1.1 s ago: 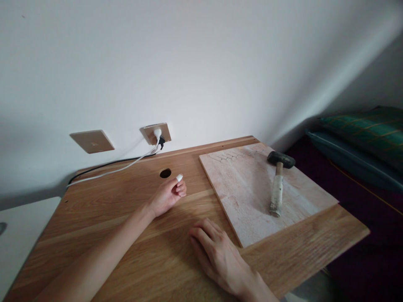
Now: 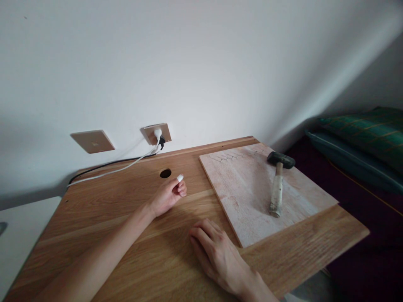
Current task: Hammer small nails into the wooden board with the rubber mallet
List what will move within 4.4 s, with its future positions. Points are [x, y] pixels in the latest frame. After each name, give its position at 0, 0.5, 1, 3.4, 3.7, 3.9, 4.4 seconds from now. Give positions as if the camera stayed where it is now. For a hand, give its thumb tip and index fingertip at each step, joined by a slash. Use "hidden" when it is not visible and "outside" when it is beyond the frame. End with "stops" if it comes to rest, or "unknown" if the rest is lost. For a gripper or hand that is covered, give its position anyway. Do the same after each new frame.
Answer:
pale wooden board: [261, 189] [261, 189] [261, 189] [190, 224] [188, 226] stops
left hand: [185, 175]/[178, 187] [187, 179]/[181, 184] [186, 190]/[186, 182] [136, 178]/[136, 180] [135, 179]/[134, 180] [143, 188]/[146, 189] [141, 189]/[145, 192]
right hand: [194, 241]/[185, 241] [193, 240]/[186, 242] [194, 241]/[186, 243] [271, 229]/[273, 222] [259, 210]/[257, 207] [233, 180]/[230, 178] [203, 168]/[210, 171]

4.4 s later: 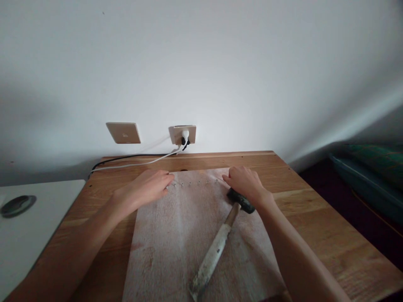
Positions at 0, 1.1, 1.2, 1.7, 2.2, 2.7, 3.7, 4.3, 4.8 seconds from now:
small silver nail: hidden [174, 189] [176, 191] [187, 204] stops
small silver nail: hidden [214, 187] [206, 197] [197, 205] [196, 209] stops
small silver nail: hidden hidden hidden hidden hidden [177, 183] [177, 183] [196, 220] [189, 220]
small silver nail: hidden hidden hidden hidden hidden [217, 181] [201, 200] [197, 200] [197, 206]
right hand: [226, 175]/[231, 179] [215, 187]/[213, 189] [208, 196]/[206, 200] [200, 206]/[196, 209] [220, 178]/[220, 180] [218, 179]/[219, 182] [204, 200]/[201, 203] [198, 202]/[194, 207] [201, 183]/[203, 182]

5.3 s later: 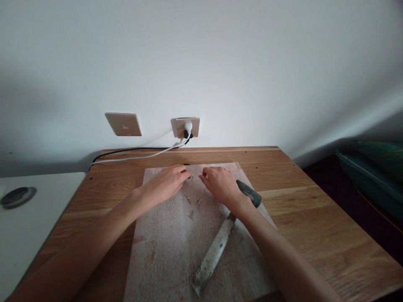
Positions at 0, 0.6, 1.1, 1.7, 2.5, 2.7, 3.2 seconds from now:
small silver nail: [189, 178] [186, 177] [188, 211] [183, 211] stops
small silver nail: [201, 177] [201, 175] [194, 195] [194, 200] stops
small silver nail: hidden hidden hidden hidden [192, 179] [193, 178] [185, 191]
small silver nail: hidden hidden hidden hidden [209, 177] [209, 176] [204, 189]
left hand: [181, 179]/[188, 181] [183, 177]/[183, 179] [185, 211]/[185, 217] [188, 179]/[195, 179] [190, 178]/[190, 179] [191, 177]/[191, 179] [181, 190]/[175, 198]
right hand: [202, 175]/[206, 179] [204, 176]/[200, 178] [196, 197]/[193, 200] [214, 174]/[214, 175] [213, 177]/[209, 176] [211, 176]/[210, 178] [211, 188]/[205, 191]

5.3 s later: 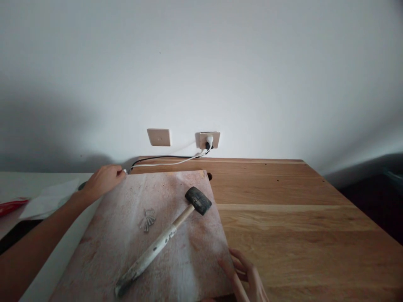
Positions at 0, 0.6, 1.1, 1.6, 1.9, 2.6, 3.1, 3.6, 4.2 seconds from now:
left hand: [124, 173]/[119, 181] [110, 172]/[118, 172] [114, 176]/[117, 174] [229, 297]/[229, 282] [226, 290]/[226, 274] [225, 290]/[227, 273] [226, 291]/[228, 273] [229, 298]/[228, 272] outside/[228, 272]

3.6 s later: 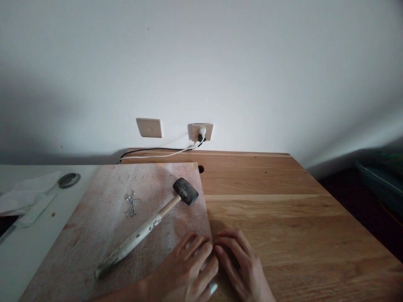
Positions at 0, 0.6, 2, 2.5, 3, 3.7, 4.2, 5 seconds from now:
pale wooden board: [138, 224] [138, 224] [138, 224] [140, 222] [203, 226] [231, 228] stops
right hand: [220, 249]/[214, 248] [222, 250]/[217, 256] [201, 287]/[203, 247] [203, 281]/[204, 246] [281, 280]/[272, 247] [315, 286]/[303, 253] [284, 254]/[280, 267] [282, 253]/[288, 230]

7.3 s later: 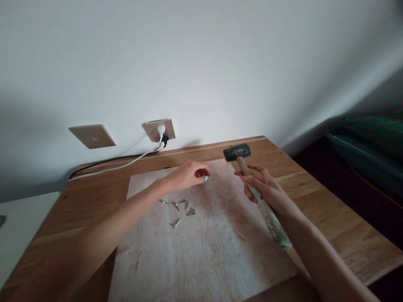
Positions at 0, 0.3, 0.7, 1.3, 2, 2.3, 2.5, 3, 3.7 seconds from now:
black rubber mallet: [256, 191] [253, 179] [247, 180] [247, 181] [248, 183] [281, 162] [306, 146] [255, 192] [260, 186]
left hand: [202, 178]/[208, 179] [213, 171]/[214, 171] [214, 171]/[217, 172] [214, 172]/[217, 173] [213, 173]/[215, 169] [214, 175]/[216, 168] [215, 174]/[216, 167] [213, 174]/[218, 164] [215, 175]/[219, 165]
right hand: [242, 175]/[247, 167] [238, 175]/[236, 164] [237, 181]/[232, 169] [237, 182]/[231, 170] [238, 183]/[246, 193] [269, 168]/[268, 166] [293, 157]/[289, 161] [250, 199]/[261, 211] [253, 191]/[260, 204]

